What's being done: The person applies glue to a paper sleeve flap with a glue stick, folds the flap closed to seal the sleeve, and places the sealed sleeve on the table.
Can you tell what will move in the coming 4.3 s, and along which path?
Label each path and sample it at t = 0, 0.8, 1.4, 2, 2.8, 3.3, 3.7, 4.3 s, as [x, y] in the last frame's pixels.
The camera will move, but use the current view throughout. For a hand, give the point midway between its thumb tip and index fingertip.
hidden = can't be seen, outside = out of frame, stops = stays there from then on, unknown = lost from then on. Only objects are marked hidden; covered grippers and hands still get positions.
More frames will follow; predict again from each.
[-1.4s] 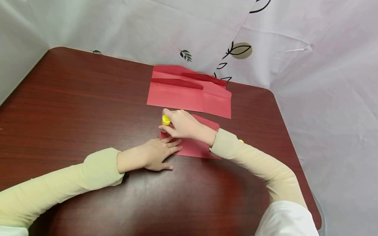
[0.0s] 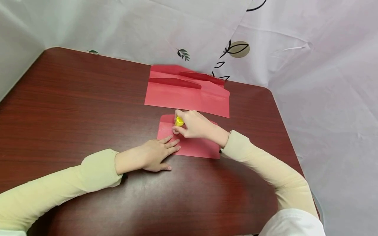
yellow and white glue stick: [178, 124] [199, 127] [213, 129] [225, 127] [203, 104] [201, 106] [198, 111] [191, 119]
right hand: [172, 126] [192, 130] [207, 132] [222, 126] [199, 107] [197, 109] [195, 113] [188, 120]

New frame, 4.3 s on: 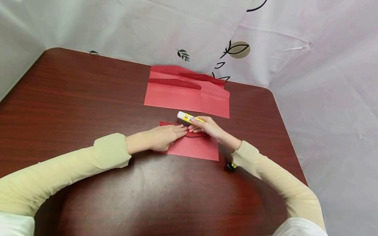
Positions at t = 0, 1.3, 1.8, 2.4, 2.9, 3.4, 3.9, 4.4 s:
yellow and white glue stick: [191, 119] [191, 123] [193, 126] [203, 127] [209, 126] [197, 125] [187, 125] [204, 113]
red paper envelope: [188, 141] [188, 141] [188, 141] [188, 141] [187, 141] [188, 141] [187, 141] [183, 134]
left hand: [177, 138] [178, 142] [168, 140] unknown
right hand: [187, 121] [188, 127] [190, 130] [200, 131] [206, 129] [194, 127] [184, 127] [201, 117]

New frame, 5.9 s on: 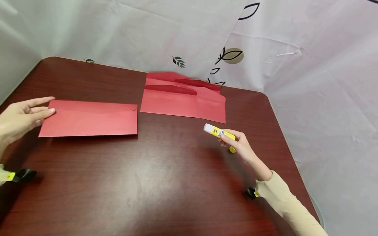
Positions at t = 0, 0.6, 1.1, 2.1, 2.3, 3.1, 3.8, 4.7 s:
yellow and white glue stick: [219, 133] [218, 134] [216, 133] [213, 136] [214, 136] [215, 132] [211, 108] [211, 108]
red paper envelope: [91, 119] [85, 129] [78, 127] stops
left hand: [47, 102] [41, 113] [83, 98] [141, 84] [142, 84] [141, 82] [142, 83] [142, 78]
right hand: [218, 136] [217, 137] [215, 135] [213, 138] [213, 138] [215, 132] [211, 107] [211, 107]

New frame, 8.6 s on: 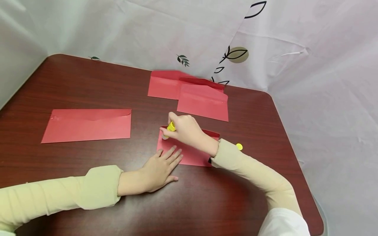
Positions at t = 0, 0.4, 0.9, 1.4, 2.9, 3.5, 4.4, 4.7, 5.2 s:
yellow and white glue stick: [169, 129] [165, 128] [164, 128] [171, 129] [215, 135] [221, 135] [207, 134] [201, 133] [190, 131]
right hand: [164, 127] [158, 127] [157, 126] [165, 127] [211, 134] [218, 134] [203, 131] [197, 130] [186, 128]

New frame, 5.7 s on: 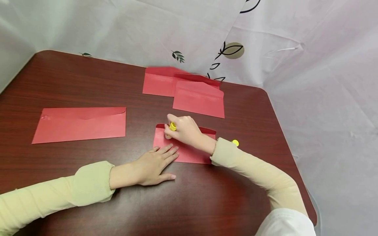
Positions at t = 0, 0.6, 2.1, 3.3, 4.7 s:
yellow and white glue stick: [172, 128] [163, 128] [191, 121] [189, 128] [187, 129]
right hand: [166, 126] [157, 125] [190, 120] [188, 128] [185, 130]

